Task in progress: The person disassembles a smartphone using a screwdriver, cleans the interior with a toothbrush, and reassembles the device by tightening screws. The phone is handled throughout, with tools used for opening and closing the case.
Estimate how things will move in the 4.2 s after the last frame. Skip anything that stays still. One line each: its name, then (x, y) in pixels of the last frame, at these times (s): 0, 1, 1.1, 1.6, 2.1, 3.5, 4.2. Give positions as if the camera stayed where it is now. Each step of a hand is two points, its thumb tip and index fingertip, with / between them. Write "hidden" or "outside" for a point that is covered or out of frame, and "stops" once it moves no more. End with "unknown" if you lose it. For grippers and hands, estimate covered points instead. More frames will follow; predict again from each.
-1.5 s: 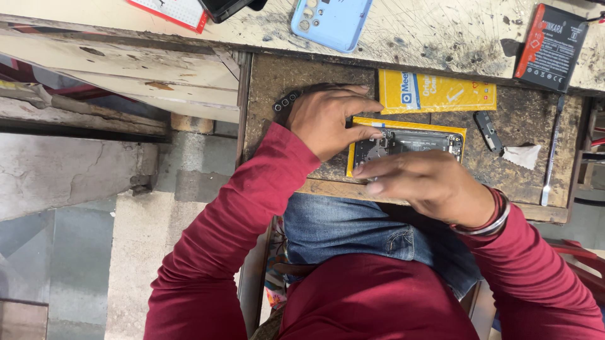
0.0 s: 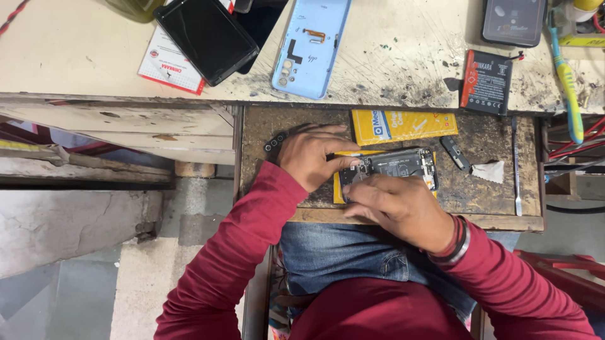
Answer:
silver precision screwdriver: (371, 192) (380, 189) (427, 149) (437, 48) (428, 108) (383, 145) (434, 147)
left hand: (357, 163)/(356, 150) (355, 161)/(354, 155) (354, 161)/(354, 153) (353, 157)/(353, 152) (354, 154)/(348, 131) (345, 151)/(340, 141) (358, 165)/(352, 135)
right hand: (354, 214)/(344, 196) (371, 194)/(376, 179) (406, 160)/(444, 137) (426, 50)/(464, 41) (411, 107)/(451, 97) (371, 149)/(398, 131) (407, 155)/(460, 127)

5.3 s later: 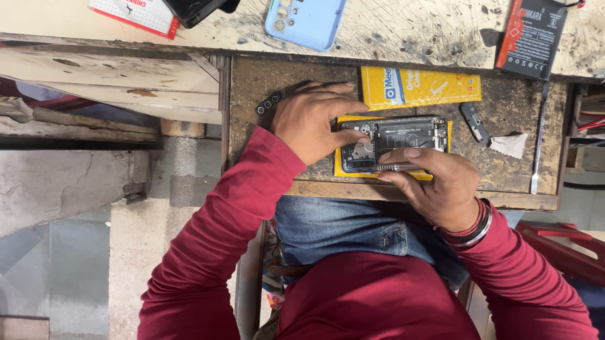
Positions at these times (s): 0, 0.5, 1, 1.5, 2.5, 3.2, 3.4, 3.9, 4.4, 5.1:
silver precision screwdriver: (395, 167) (394, 169) (380, 173) (379, 173) (368, 179) hidden hidden hidden (375, 166) outside
right hand: (383, 177)/(409, 148) (380, 179)/(405, 151) (378, 189)/(377, 176) (375, 186)/(379, 172) (377, 191)/(371, 177) (368, 187)/(366, 170) (370, 186)/(369, 170) (367, 189)/(363, 171) (372, 178)/(377, 155) outside

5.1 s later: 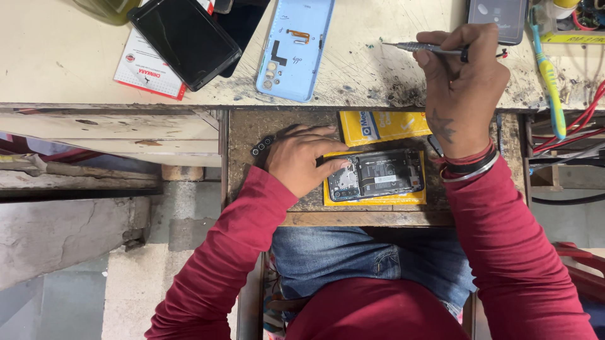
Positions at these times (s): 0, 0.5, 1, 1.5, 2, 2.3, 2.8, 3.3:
silver precision screwdriver: (425, 48) (453, 78) (390, 153) (388, 155) (443, 163) (522, 159) (462, 162) (485, 169)
small black phone speaker module: (435, 145) (435, 145) (435, 145) (435, 145) (435, 145) (435, 145) (445, 150) (458, 155)
left hand: (346, 166)/(343, 150) (347, 162)/(343, 143) (346, 159)/(342, 138) (342, 156)/(340, 146) (334, 145)/(335, 139) (323, 139)/(326, 133) (322, 142)/(321, 136) (316, 138)/(319, 132)
right hand: (426, 49)/(451, 49) (441, 78)/(474, 78) (393, 156)/(416, 151) (389, 156)/(413, 151) (443, 163)/(477, 150) (499, 162)/(508, 149) (444, 164)/(460, 154) (464, 164)/(469, 160)

